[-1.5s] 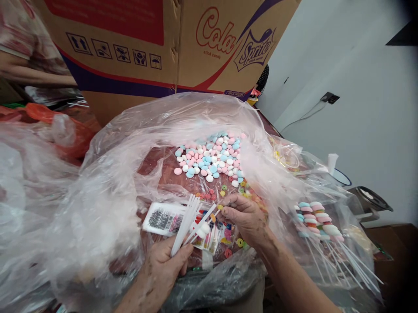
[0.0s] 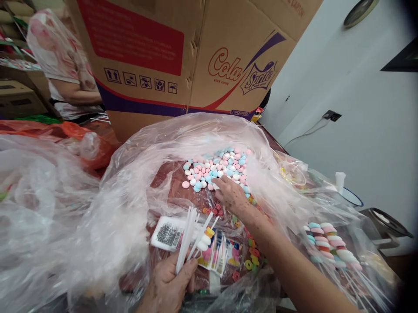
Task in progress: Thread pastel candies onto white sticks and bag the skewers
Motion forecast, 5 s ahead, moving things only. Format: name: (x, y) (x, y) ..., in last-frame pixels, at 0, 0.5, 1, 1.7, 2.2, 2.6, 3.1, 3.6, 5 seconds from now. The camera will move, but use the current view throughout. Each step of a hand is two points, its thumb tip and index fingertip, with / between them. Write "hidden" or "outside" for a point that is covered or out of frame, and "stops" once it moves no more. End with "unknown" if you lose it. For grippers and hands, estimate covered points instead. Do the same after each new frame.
white stick with candies: (204, 242) (203, 241) (204, 241) (203, 240) (205, 240) (204, 240) (204, 240) (201, 241) (203, 232)
pale pink round candy: hidden (221, 199) (220, 198) (220, 198) (221, 210) (219, 212) (215, 217) (205, 230) (208, 223)
right hand: (218, 190)/(213, 188) (227, 201)/(223, 200) unknown

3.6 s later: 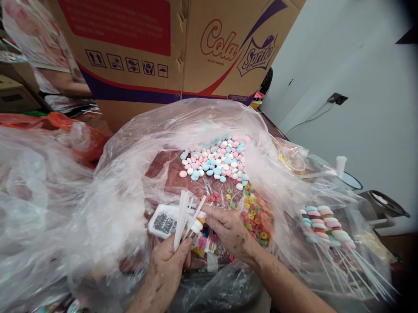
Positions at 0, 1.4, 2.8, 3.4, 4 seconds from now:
bundle of white sticks: hidden (178, 221) (189, 223) (187, 224) (181, 223)
white stick with candies: (197, 225) (200, 217) (207, 222) (207, 225) (203, 224)
yellow ring candy: hidden (202, 216) (208, 221) (208, 224) (203, 224)
pale pink round candy: (202, 215) (205, 209) (212, 215) (212, 218) (207, 217)
orange ring candy: hidden hidden (216, 204) (215, 211) (210, 212)
right hand: (205, 217)/(192, 209) (259, 213)/(256, 217) (216, 209)/(220, 202) (217, 213)/(213, 212) (219, 203)/(213, 197)

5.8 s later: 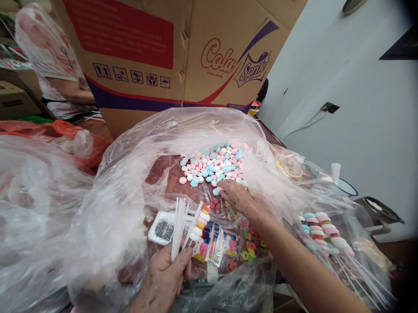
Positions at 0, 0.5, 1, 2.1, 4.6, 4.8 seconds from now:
bundle of white sticks: (178, 230) (183, 229) (184, 228) (183, 230) (165, 230) (164, 229)
orange ring candy: (206, 210) (210, 213) (210, 212) (208, 220) hidden hidden
pink round candy: (221, 190) (217, 201) (214, 205) (211, 215) hidden hidden
left hand: (196, 244)/(190, 261) (198, 247)/(195, 256) (197, 246)/(196, 253) (196, 247)/(194, 253) (190, 243)/(188, 246) (187, 241)/(189, 243)
right hand: (221, 190)/(216, 190) (218, 202)/(213, 199) (214, 206)/(208, 202) (210, 217)/(201, 217) (307, 195)/(298, 185) (248, 194)/(240, 191)

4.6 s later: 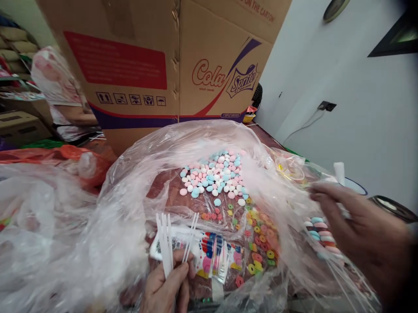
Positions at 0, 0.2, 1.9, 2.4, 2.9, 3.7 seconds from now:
bundle of white sticks: (166, 246) (165, 245) hidden hidden (159, 231) (155, 237)
right hand: (306, 201)/(296, 191) (246, 203)/(239, 201) unknown

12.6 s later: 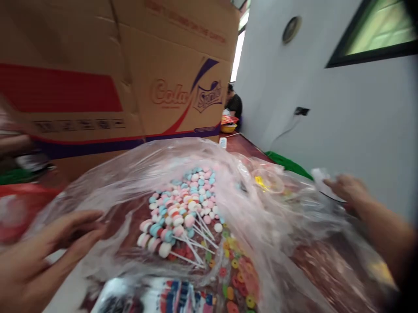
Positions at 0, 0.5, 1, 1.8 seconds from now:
right hand: (321, 166)/(321, 177) (219, 193)/(223, 192) (248, 183)/(240, 182) (214, 174)/(216, 173)

